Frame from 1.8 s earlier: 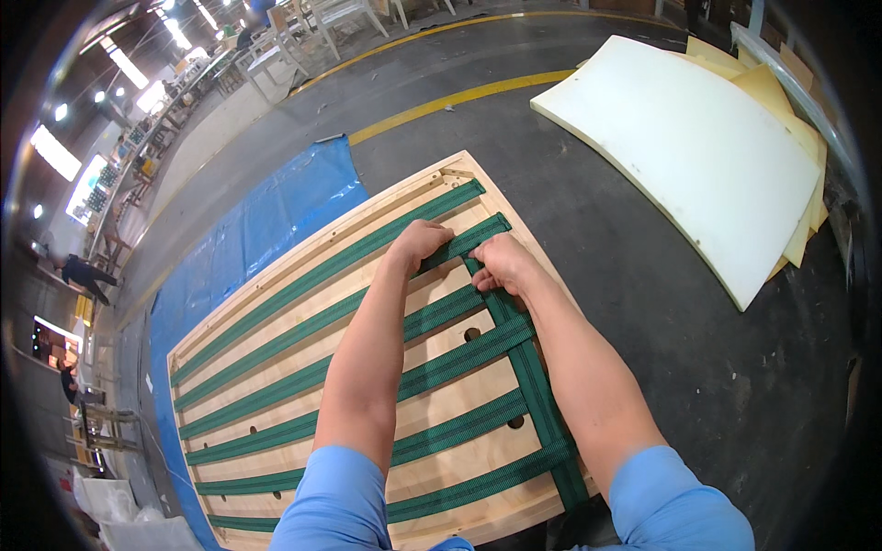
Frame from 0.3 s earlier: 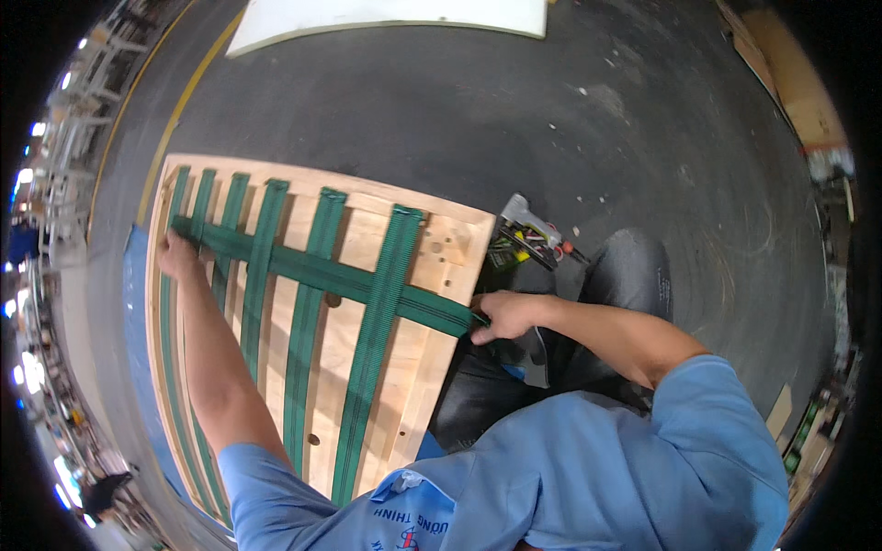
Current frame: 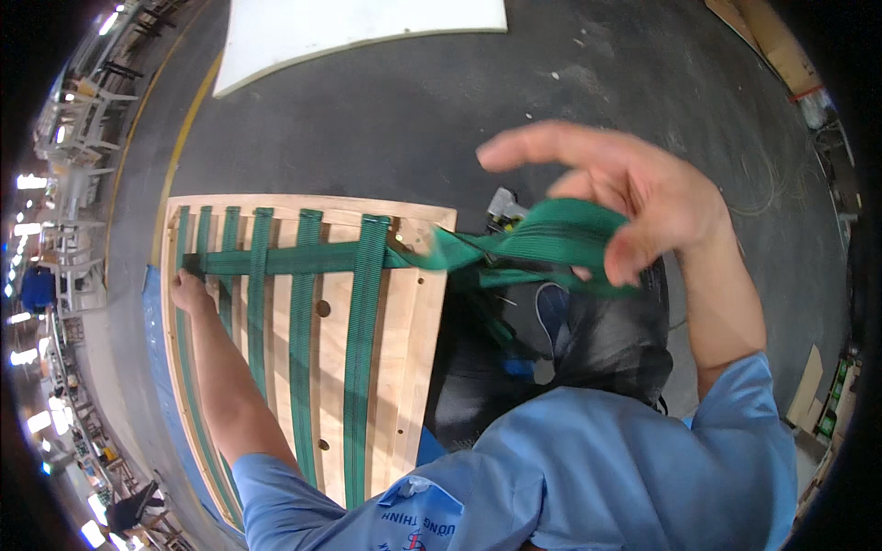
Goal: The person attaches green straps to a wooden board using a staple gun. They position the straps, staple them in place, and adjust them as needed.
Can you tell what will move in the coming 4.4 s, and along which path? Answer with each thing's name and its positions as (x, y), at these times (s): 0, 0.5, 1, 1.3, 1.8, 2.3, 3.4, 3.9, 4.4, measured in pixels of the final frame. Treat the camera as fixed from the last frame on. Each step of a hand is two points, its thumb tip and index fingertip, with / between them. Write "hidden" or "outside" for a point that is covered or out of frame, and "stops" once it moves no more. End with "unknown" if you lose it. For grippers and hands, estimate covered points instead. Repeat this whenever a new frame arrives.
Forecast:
long green webbing strap: (345, 258) (344, 250) (341, 246) (348, 248) (346, 240) (333, 245) (335, 241) (337, 242) (346, 247)
left hand: (179, 259)/(183, 261) (173, 271)/(176, 271) (170, 246)/(174, 247) (176, 247)/(179, 250) (172, 242)/(175, 242) (175, 245)/(174, 244) (176, 243)/(169, 241) (178, 239)/(172, 238) (181, 235)/(174, 234)
right hand: (569, 276)/(494, 183) (474, 256)/(453, 239) (195, 187)/(198, 190) (222, 190)/(228, 189) (173, 226)/(174, 219) (178, 239)/(177, 238) (175, 224)/(178, 222) (178, 220)/(183, 215) (357, 79)/(360, 81)

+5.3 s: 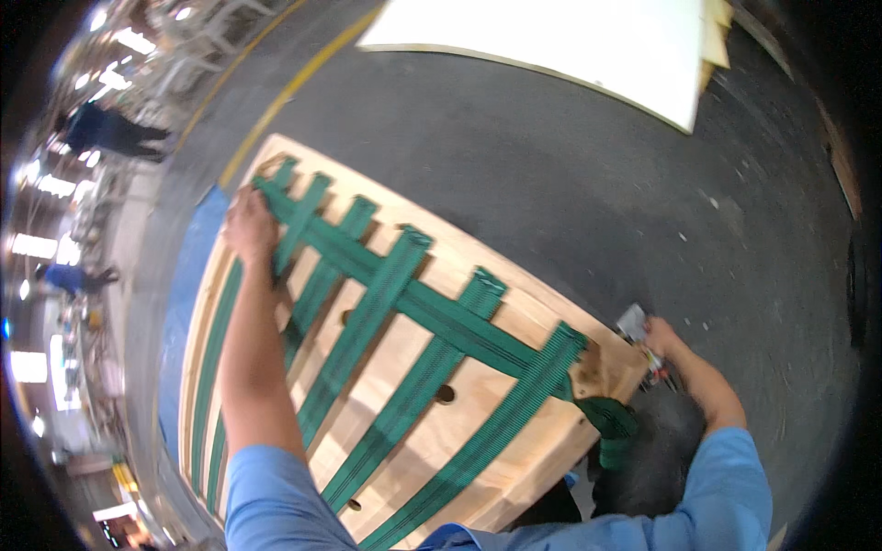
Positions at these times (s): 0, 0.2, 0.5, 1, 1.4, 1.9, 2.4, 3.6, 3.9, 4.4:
long green webbing strap: (462, 328) (441, 314) (440, 316) (453, 310) (449, 306) (450, 305) hidden (456, 298) stops
gray pneumatic staple gun: (639, 333) (650, 321) (672, 301) (398, 36) (260, 159) (257, 160) (256, 160) (252, 172) (252, 176) (257, 167)
right hand: (637, 346)/(647, 325) (644, 344)/(649, 324) (666, 310)/(674, 285) (356, 55)/(381, 43) (230, 174)/(247, 169) (230, 175)/(246, 171) (233, 175)/(247, 172) (228, 187)/(243, 183) (230, 189)/(242, 186) (235, 183)/(248, 177)

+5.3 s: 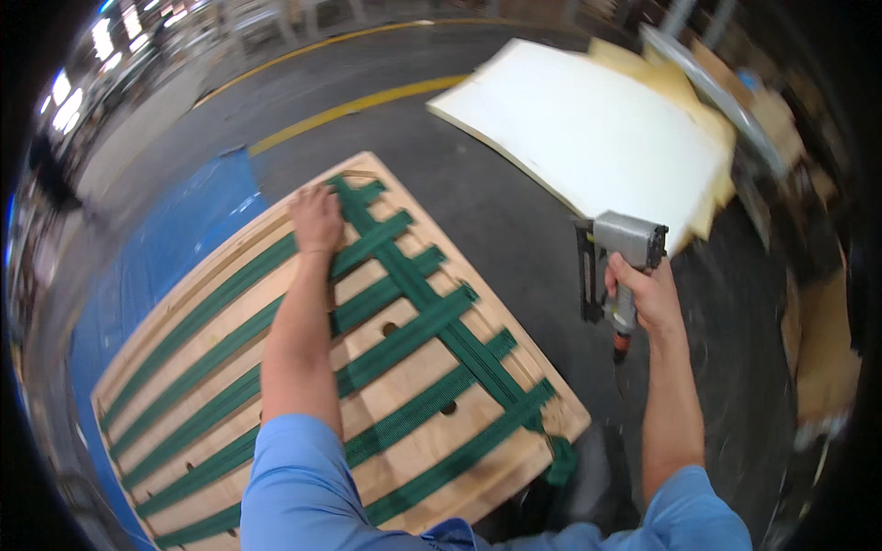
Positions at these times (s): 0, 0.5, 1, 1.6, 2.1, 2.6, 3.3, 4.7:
long green webbing strap: (473, 355) (473, 355) (473, 355) (473, 355) (473, 355) (473, 355) (473, 355) (492, 373)
gray pneumatic staple gun: (619, 266) (691, 397) (707, 408) (701, 401) (683, 411) (666, 426) (612, 373) (598, 404)
left hand: (337, 195)/(332, 185) (636, 367)/(633, 373) (662, 435)/(654, 404) (627, 400)/(618, 403) (647, 434)/(634, 400) (631, 419)/(615, 392) (552, 466)/(569, 449) (581, 470)/(595, 453)
right hand: (608, 253)/(607, 243) (702, 373)/(671, 342) (706, 372)/(677, 373) (720, 387)/(710, 359) (680, 376)/(648, 357) (672, 378)/(633, 359) (590, 358)/(592, 350) (530, 410)/(549, 405)

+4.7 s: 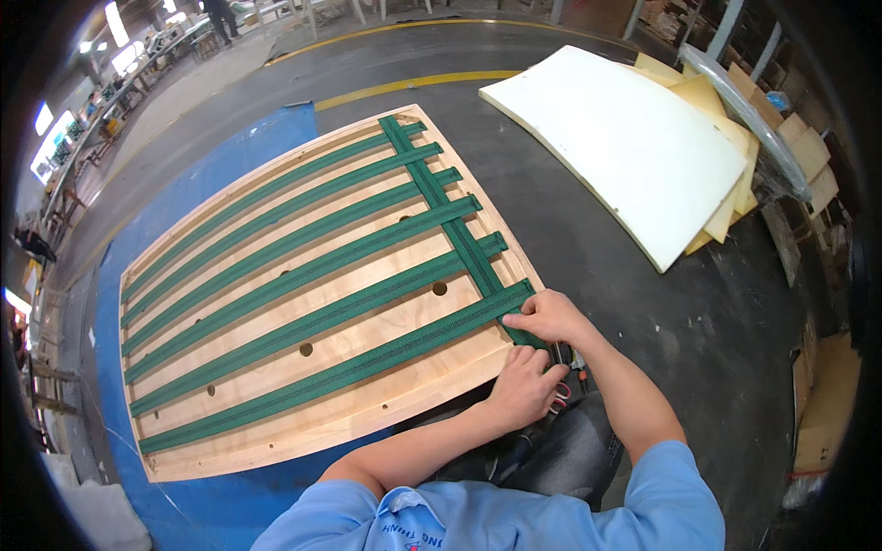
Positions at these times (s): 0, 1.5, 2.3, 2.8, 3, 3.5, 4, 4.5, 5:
left hand: (552, 389)/(567, 370) (518, 361)/(513, 331) (524, 355)/(528, 326) (515, 388)/(504, 386) (523, 376)/(531, 380) (526, 374)/(534, 385) (516, 407)/(502, 408) (493, 361)/(507, 323) (493, 362)/(511, 328)
right hand: (510, 317)/(529, 323) (528, 433)/(537, 429) (514, 368)/(515, 379) (517, 402)/(520, 418) (518, 405)/(517, 420) (515, 340)/(500, 362) (506, 346)/(501, 366) (507, 359)/(501, 378) (520, 377)/(511, 395)

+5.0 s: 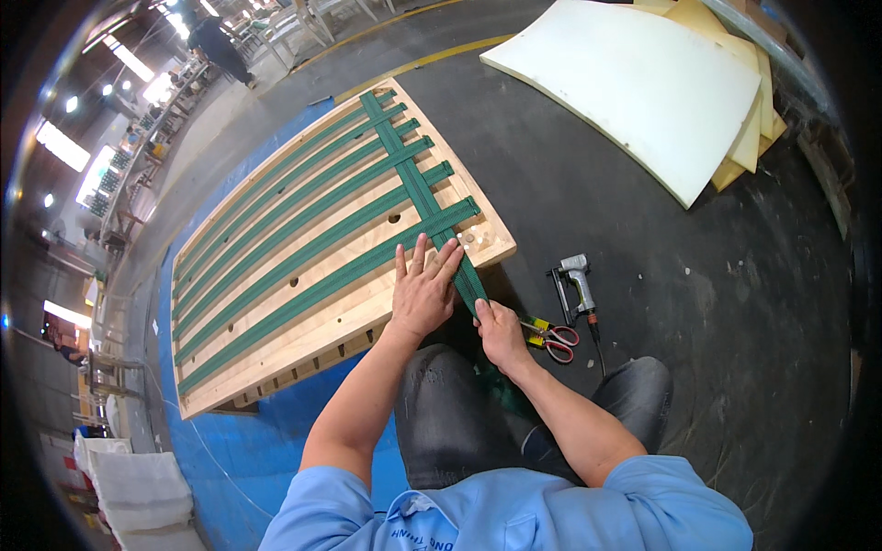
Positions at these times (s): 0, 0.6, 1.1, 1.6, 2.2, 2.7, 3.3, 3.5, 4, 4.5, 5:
left hand: (451, 284)/(461, 246) (448, 287)/(464, 250) (450, 290)/(469, 252) (454, 288)/(469, 255) (456, 292)/(471, 261) (455, 289)/(470, 258) (457, 289)/(470, 257) (451, 292)/(461, 257) (477, 287)/(497, 288) (485, 300)/(494, 317) (476, 286)/(476, 307)
right hand: (479, 299)/(477, 322) (485, 310)/(483, 334) (489, 313)/(488, 335) (489, 309)/(491, 323) (490, 318)/(495, 332) (492, 320)/(495, 337) (494, 319)/(498, 336) (492, 319)/(495, 334) (492, 315)/(494, 324) (481, 312)/(479, 307) (524, 292)/(527, 285)

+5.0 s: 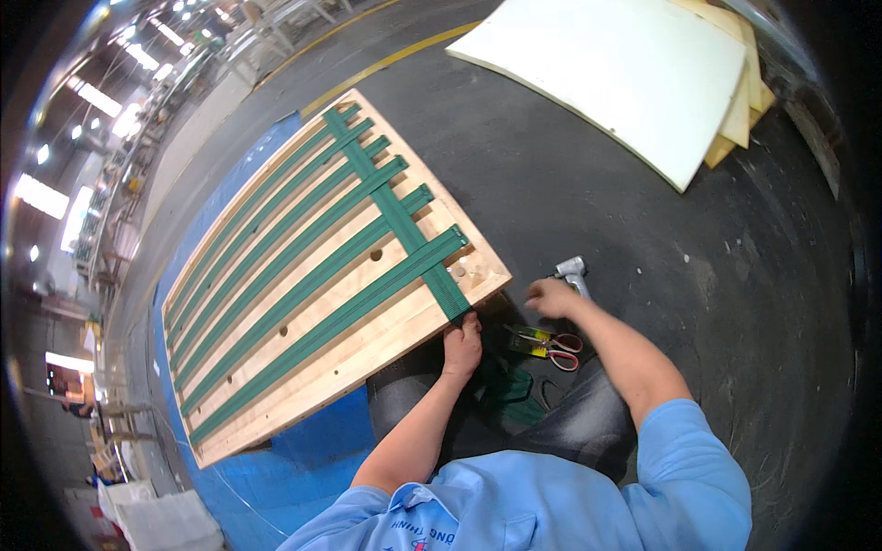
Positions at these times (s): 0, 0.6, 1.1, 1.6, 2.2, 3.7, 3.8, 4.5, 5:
long green webbing strap: (411, 238) (432, 240) (445, 235) (461, 230) (468, 230) (454, 232) (442, 228) (409, 232) (411, 233)
gray pneumatic staple gun: (573, 278) (579, 289) (607, 245) (491, 304) (472, 316) (504, 302) (524, 290) (473, 314) (464, 312)
left hand: (474, 310)/(477, 330) (498, 326)/(494, 316) (507, 321)/(504, 311) (517, 319)/(511, 302) (516, 318)/(513, 304) (516, 328)/(520, 325) (503, 336)/(513, 341) (425, 251)/(444, 257) (427, 259)/(445, 263)
right hand: (525, 305)/(527, 295) (575, 295)/(591, 282) (604, 243)/(615, 221) (499, 310)/(507, 258) (477, 324)/(486, 282) (497, 324)/(509, 263) (528, 306)/(533, 242) (468, 301)/(484, 287) (463, 305)/(480, 281)

